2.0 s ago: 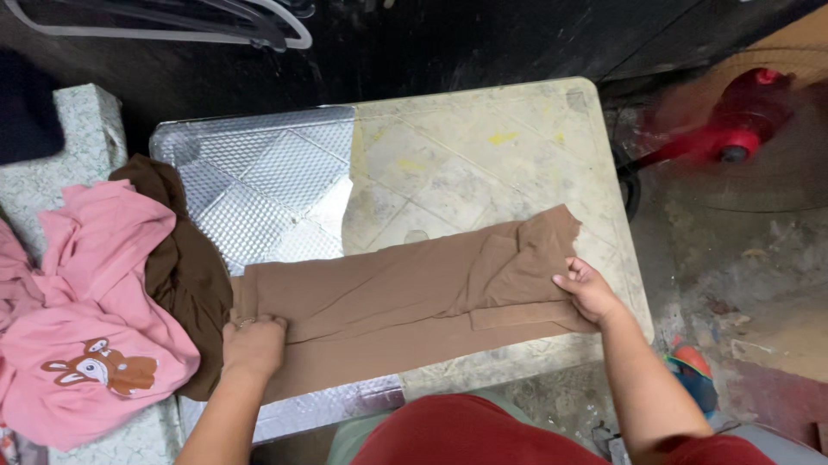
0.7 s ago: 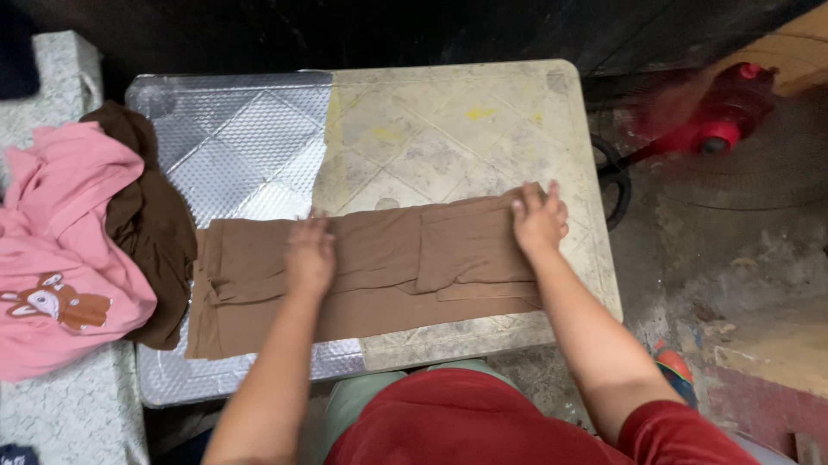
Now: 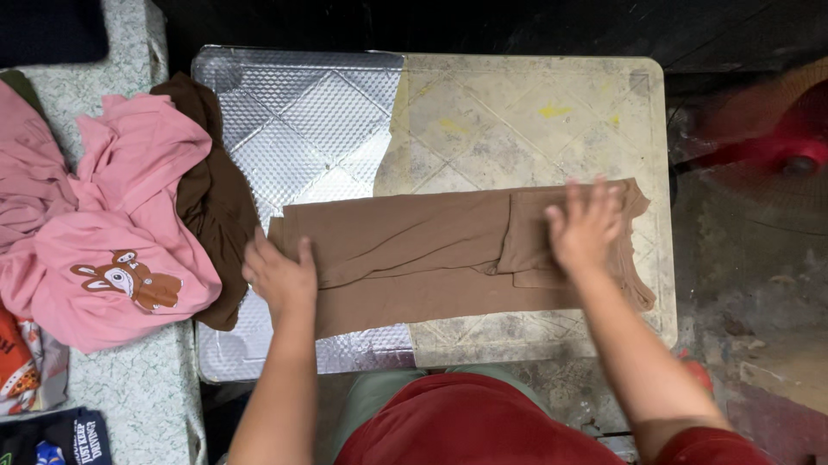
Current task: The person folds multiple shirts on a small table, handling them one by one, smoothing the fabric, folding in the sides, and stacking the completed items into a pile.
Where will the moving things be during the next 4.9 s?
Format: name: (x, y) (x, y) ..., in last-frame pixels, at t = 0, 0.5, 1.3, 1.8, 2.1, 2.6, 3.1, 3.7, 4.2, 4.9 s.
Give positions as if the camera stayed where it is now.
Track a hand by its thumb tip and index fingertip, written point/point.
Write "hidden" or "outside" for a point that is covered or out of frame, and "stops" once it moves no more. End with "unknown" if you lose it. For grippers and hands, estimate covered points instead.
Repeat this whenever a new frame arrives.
light brown T-shirt: (453, 256) (474, 253) (539, 250) (550, 262) (557, 260) (568, 244) (577, 240) (505, 213) (486, 214) (391, 315)
left hand: (307, 246)/(259, 234) (341, 270)/(327, 263) (429, 264)/(397, 249) (478, 284)/(472, 254) (515, 299)/(518, 255) (529, 248)/(500, 235) (546, 230)/(527, 209) (500, 255)/(509, 234) (438, 219)/(391, 205) (370, 325)/(333, 276)
right hand: (552, 209)/(575, 178) (482, 243)/(502, 211) (491, 258)/(496, 217) (457, 262)/(460, 237) (556, 239)/(549, 231) (612, 238)/(627, 213) (591, 241)/(614, 220) (573, 221)/(585, 195) (522, 204)/(540, 180) (431, 266)/(430, 227)

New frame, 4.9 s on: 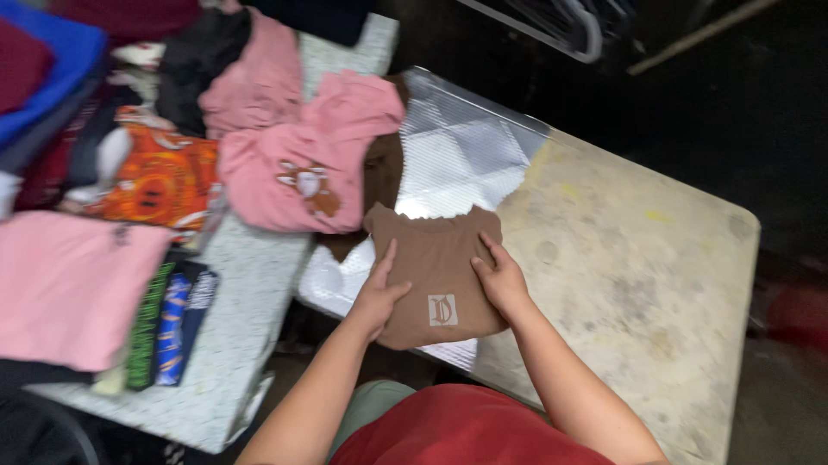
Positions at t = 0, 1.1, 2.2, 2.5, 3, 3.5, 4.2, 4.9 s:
light brown T-shirt: (435, 275) outside outside stops
bundle of black clothes: hidden (32, 450) (32, 450) (60, 453) (99, 441) (114, 434) (47, 445) outside
left hand: (409, 287)/(395, 240) outside outside outside (25, 464)/(2, 464) (45, 463)/outside outside outside
right hand: (474, 260)/(482, 232) outside outside (11, 443)/(95, 407) (71, 437)/(144, 420) (114, 425)/(164, 422) outside outside

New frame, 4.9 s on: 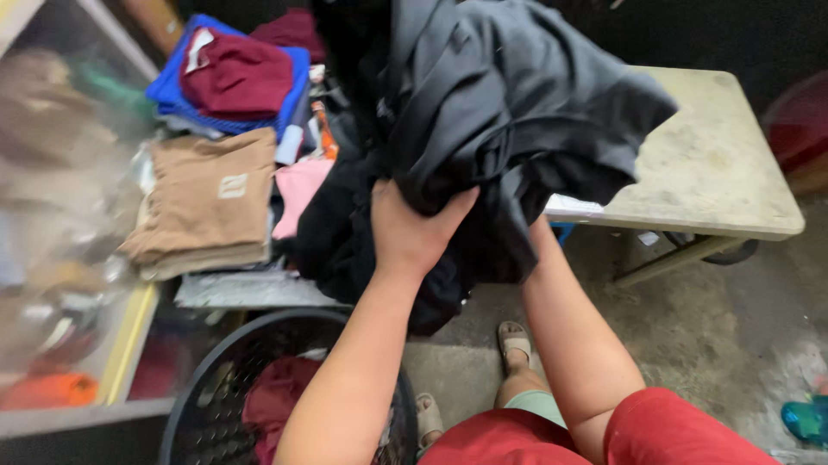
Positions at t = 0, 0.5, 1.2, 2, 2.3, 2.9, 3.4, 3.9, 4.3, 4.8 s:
bundle of black clothes: (466, 136) outside (451, 66) (426, 102) stops
dark gray T-shirt: hidden hidden hidden (561, 45) (628, 92) (655, 103) (729, 65) (702, 79) (688, 85) (730, 7)
left hand: (475, 193)/(446, 161) (717, 11)/(689, 2) (452, 29)/(420, 31) (446, 105)/(431, 75) (555, 117)/(550, 94) (652, 97)/(643, 77) (674, 121)/(663, 111) (726, 56)/(722, 49) (661, 101)/(654, 93) outside
right hand: (512, 150)/(482, 137) outside (480, 70)/(476, 71) (633, 28)/(651, 17) (693, 60)/(689, 47) (685, 123)/(688, 94) outside/(769, 7) (731, 73)/(734, 12) (725, 40)/(726, 29) outside

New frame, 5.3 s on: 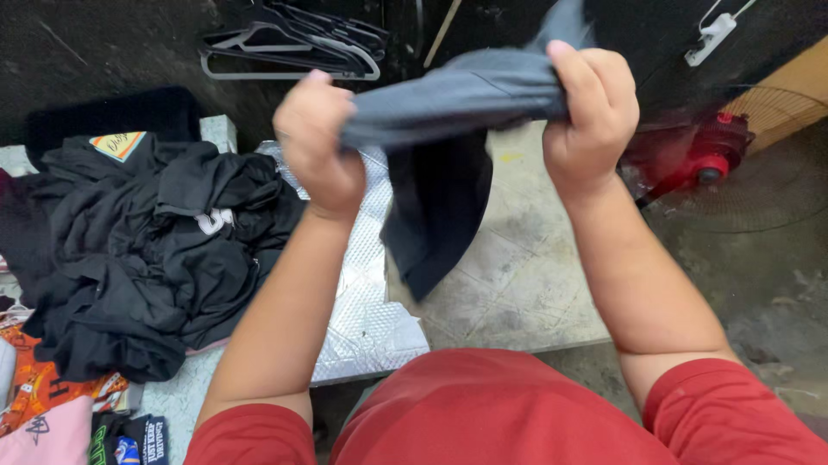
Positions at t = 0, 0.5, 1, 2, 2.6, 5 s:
dark gray T-shirt: (442, 155) (434, 147) (423, 256) (512, 199) (429, 198) (463, 36)
left hand: (361, 132)/(363, 117) (367, 144)/(371, 127) (412, 139)/(421, 130) (407, 203)/(400, 193) (380, 256)/(370, 223) (189, 55)/(208, 42)
right hand: (544, 98)/(536, 75) (550, 111)/(543, 88) (433, 207)/(430, 166) (784, 0)/outside (447, 220)/(453, 186) (725, 51)/(733, 21)

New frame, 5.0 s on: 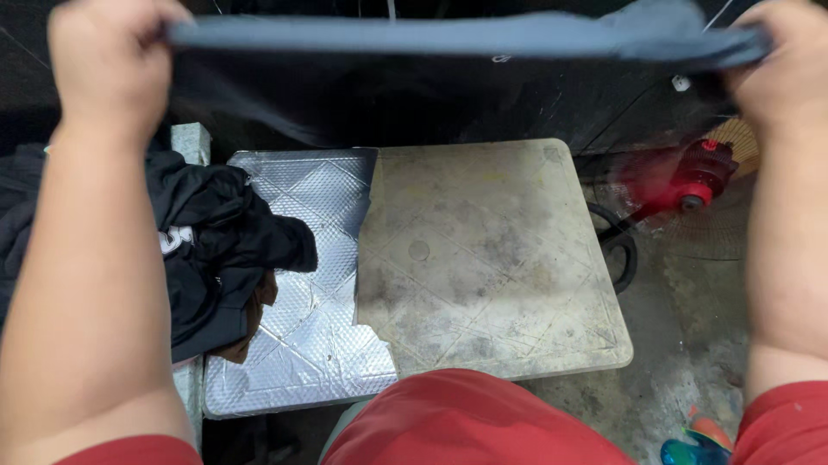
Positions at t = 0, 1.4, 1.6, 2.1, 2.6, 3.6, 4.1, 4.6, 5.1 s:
dark gray T-shirt: (446, 58) (414, 215) (417, 224) (408, 197) (406, 203) (416, 270) (436, 261) (435, 269) (429, 269)
left hand: (176, 70)/(196, 58) (290, 324)/(294, 318) (295, 345)/(298, 338) (274, 247)/(272, 245) (297, 262)/(262, 247) (333, 326)/(320, 301) (364, 319)/(346, 295) (492, 238)/(482, 221) (499, 223)/(491, 220)
right hand: (702, 79)/(710, 51) (566, 287)/(559, 287) (584, 304)/(569, 302) (557, 181)/(540, 174) (553, 215)/(562, 201) (519, 289)/(516, 272) (535, 275)/(546, 250) (553, 213)/(572, 207) (546, 213)/(559, 190)

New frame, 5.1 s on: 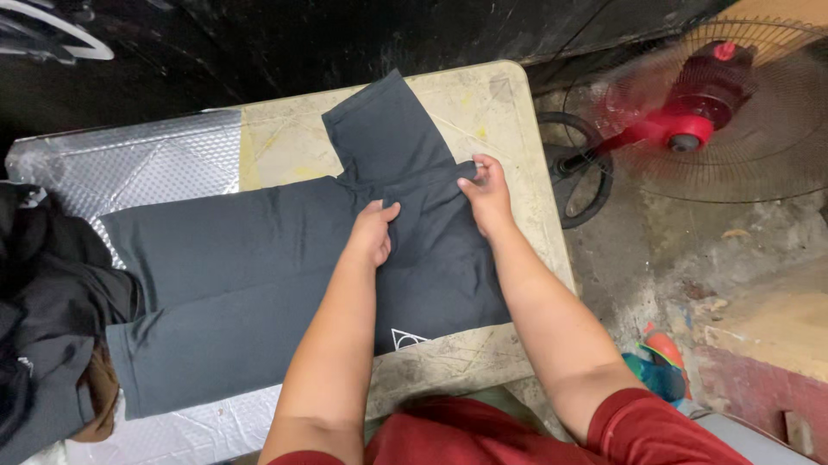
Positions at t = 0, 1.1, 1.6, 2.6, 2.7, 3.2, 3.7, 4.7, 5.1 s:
dark gray T-shirt: (310, 278) (301, 272) (314, 254) (343, 247) (352, 267) (326, 278) (335, 284) (350, 287) (348, 289)
left hand: (400, 206)/(394, 197) (390, 319)/(395, 321) (291, 243)/(293, 231) (171, 288)/(181, 284) (182, 320)/(192, 317) (356, 278)/(354, 269) (404, 274)/(399, 246) (186, 284)/(181, 269) (167, 302)/(152, 306)
right hand: (458, 187)/(475, 157) (488, 300)/(469, 295) (451, 201)/(458, 199) (514, 157)/(500, 140) (508, 197)/(498, 184) (478, 246)/(466, 213) (472, 244)/(468, 204) (422, 268)/(429, 236) (431, 265)/(441, 233)

